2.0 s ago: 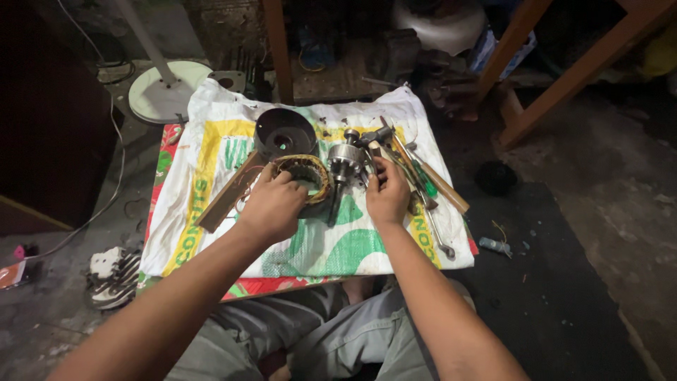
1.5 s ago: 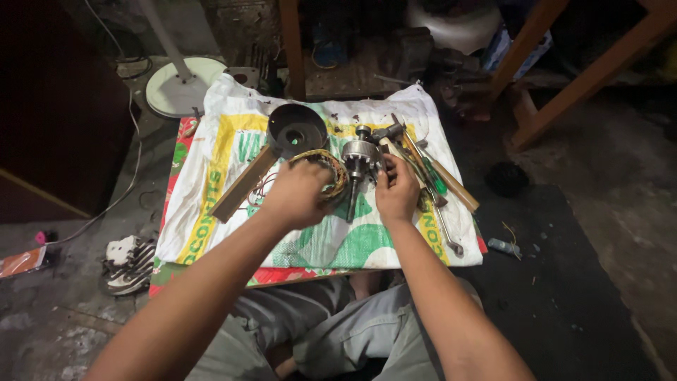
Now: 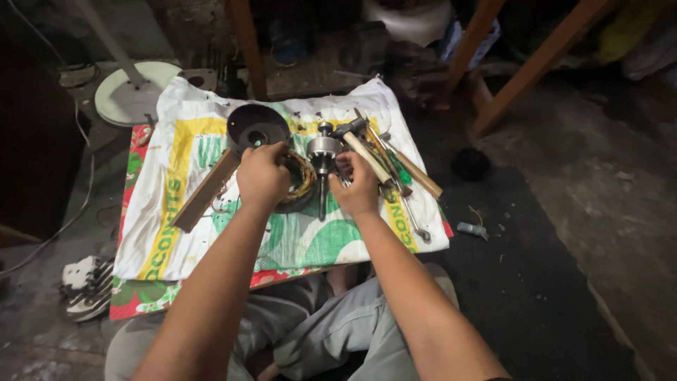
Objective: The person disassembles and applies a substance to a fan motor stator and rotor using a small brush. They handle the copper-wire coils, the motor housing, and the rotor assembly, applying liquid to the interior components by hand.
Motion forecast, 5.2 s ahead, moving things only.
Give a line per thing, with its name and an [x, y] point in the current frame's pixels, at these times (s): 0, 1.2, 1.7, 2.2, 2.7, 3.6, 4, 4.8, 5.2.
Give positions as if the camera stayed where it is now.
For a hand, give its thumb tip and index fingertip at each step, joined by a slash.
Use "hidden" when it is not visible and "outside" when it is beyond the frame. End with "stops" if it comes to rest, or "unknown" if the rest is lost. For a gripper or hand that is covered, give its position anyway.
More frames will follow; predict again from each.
copper-wound motor stator: [290, 181] [290, 181] [286, 181] [278, 171] [280, 171] [280, 165] [281, 169] [273, 177] [274, 171]
black round motor housing: [257, 130] [181, 148] [177, 163] stops
silver rotor with shaft: [324, 155] [325, 152] [321, 156] [320, 155] [316, 156] [306, 148] stops
left hand: [283, 163]/[288, 145] [228, 160]/[217, 172] [276, 179]/[255, 171] [262, 151]/[250, 147] [282, 152]/[264, 146] [278, 159]/[266, 137] [279, 161]/[266, 138] [273, 203]/[266, 195] [269, 198]/[264, 195]
right hand: [332, 175]/[340, 159] [331, 175]/[340, 154] [329, 177]/[337, 158] [330, 177]/[338, 159] [330, 177]/[338, 159] [292, 168]/[308, 160] [291, 166]/[303, 154] [286, 172]/[283, 154] [298, 186]/[289, 178]

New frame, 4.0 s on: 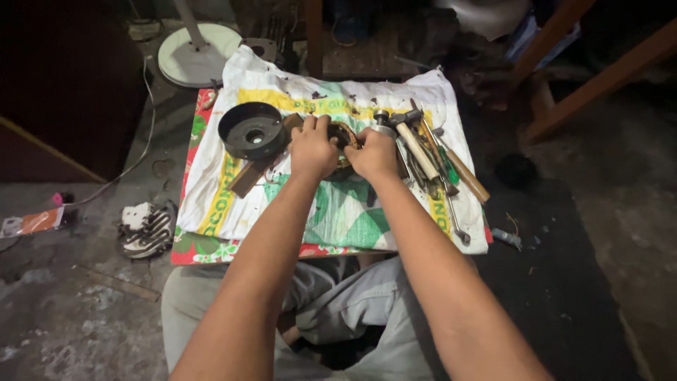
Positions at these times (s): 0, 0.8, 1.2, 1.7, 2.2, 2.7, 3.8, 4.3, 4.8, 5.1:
left hand: [337, 142]/[328, 118] [326, 181]/[321, 173] [324, 176]/[319, 172] [343, 171]/[332, 164] [297, 137]/[288, 136] [302, 137]/[295, 138] [305, 135]/[298, 130] [292, 136]/[290, 129] [274, 131]/[269, 117] [218, 93]/[217, 86]
right hand: [347, 148]/[359, 138] [346, 154]/[346, 137] [354, 169]/[346, 160] [363, 166]/[347, 160] [371, 140]/[370, 132] [351, 144]/[357, 140] stops

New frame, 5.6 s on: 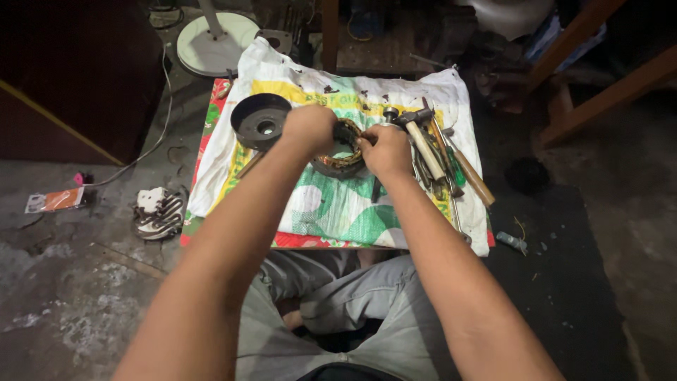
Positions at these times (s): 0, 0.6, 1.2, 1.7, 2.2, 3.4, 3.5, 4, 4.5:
left hand: [323, 143]/[326, 133] [329, 166]/[328, 158] [324, 177]/[326, 166] [329, 171]/[329, 166] [340, 154]/[339, 136] [327, 127]/[320, 120] [324, 123]/[320, 117] [336, 121]/[327, 121] [331, 120]/[329, 111]
right hand: [359, 142]/[364, 136] [360, 139]/[363, 134] [365, 148]/[359, 144] [367, 159]/[349, 154] [351, 145]/[347, 117] [352, 127]/[355, 116] [350, 126]/[352, 115] [350, 125]/[355, 117] [343, 118]/[342, 113]

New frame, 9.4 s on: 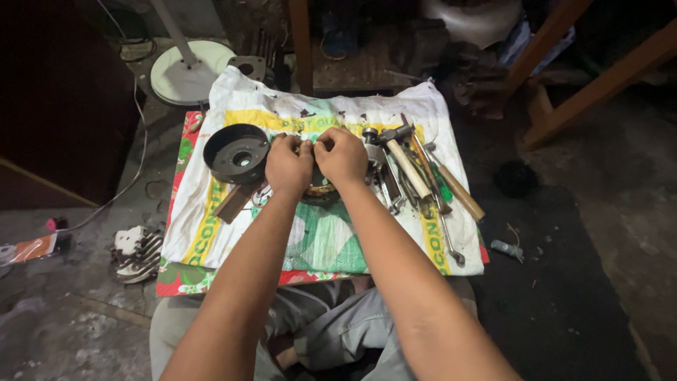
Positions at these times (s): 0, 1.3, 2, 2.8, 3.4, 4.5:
copper-wound motor stator: [315, 175] [330, 176] [330, 179] [328, 178] stops
left hand: [309, 142]/[301, 146] [328, 190]/[323, 181] [329, 191]/[320, 182] [333, 192]/[326, 178] [327, 187]/[327, 180] [311, 193]/[313, 185]
right hand: [318, 143]/[321, 141] [350, 188]/[349, 181] [350, 186]/[344, 183] [341, 191]/[336, 183] [355, 184]/[338, 179] [328, 194]/[338, 182]

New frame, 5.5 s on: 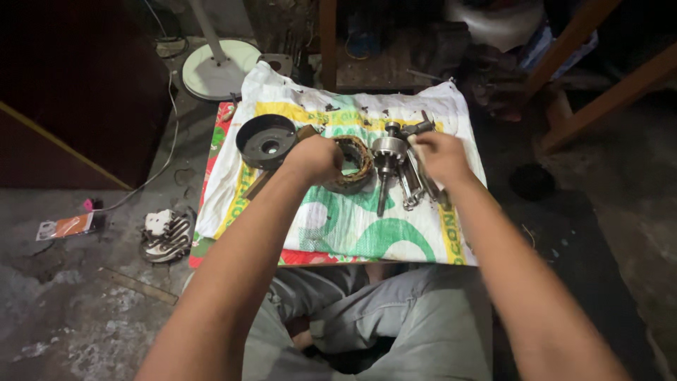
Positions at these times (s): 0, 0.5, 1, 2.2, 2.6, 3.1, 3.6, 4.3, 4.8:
thin orange-handled brush tool: [434, 140] [441, 147] [439, 151] [337, 150] [342, 118] [351, 144] [346, 135] [343, 149] [388, 125]
left hand: [334, 177]/[336, 170] [334, 178]/[336, 170] [337, 177]/[337, 168] [339, 178]/[334, 167] [340, 177]/[333, 170] [340, 176]/[333, 168] [338, 177]/[335, 166] [341, 177]/[334, 169] [356, 173]/[336, 171]
right hand: [415, 145]/[412, 137] [447, 176]/[459, 166] [448, 170]/[451, 171] [357, 175]/[358, 191] [363, 173]/[362, 189] [361, 176]/[363, 193] [361, 177]/[365, 190] [357, 176]/[363, 188] [398, 164]/[396, 179]

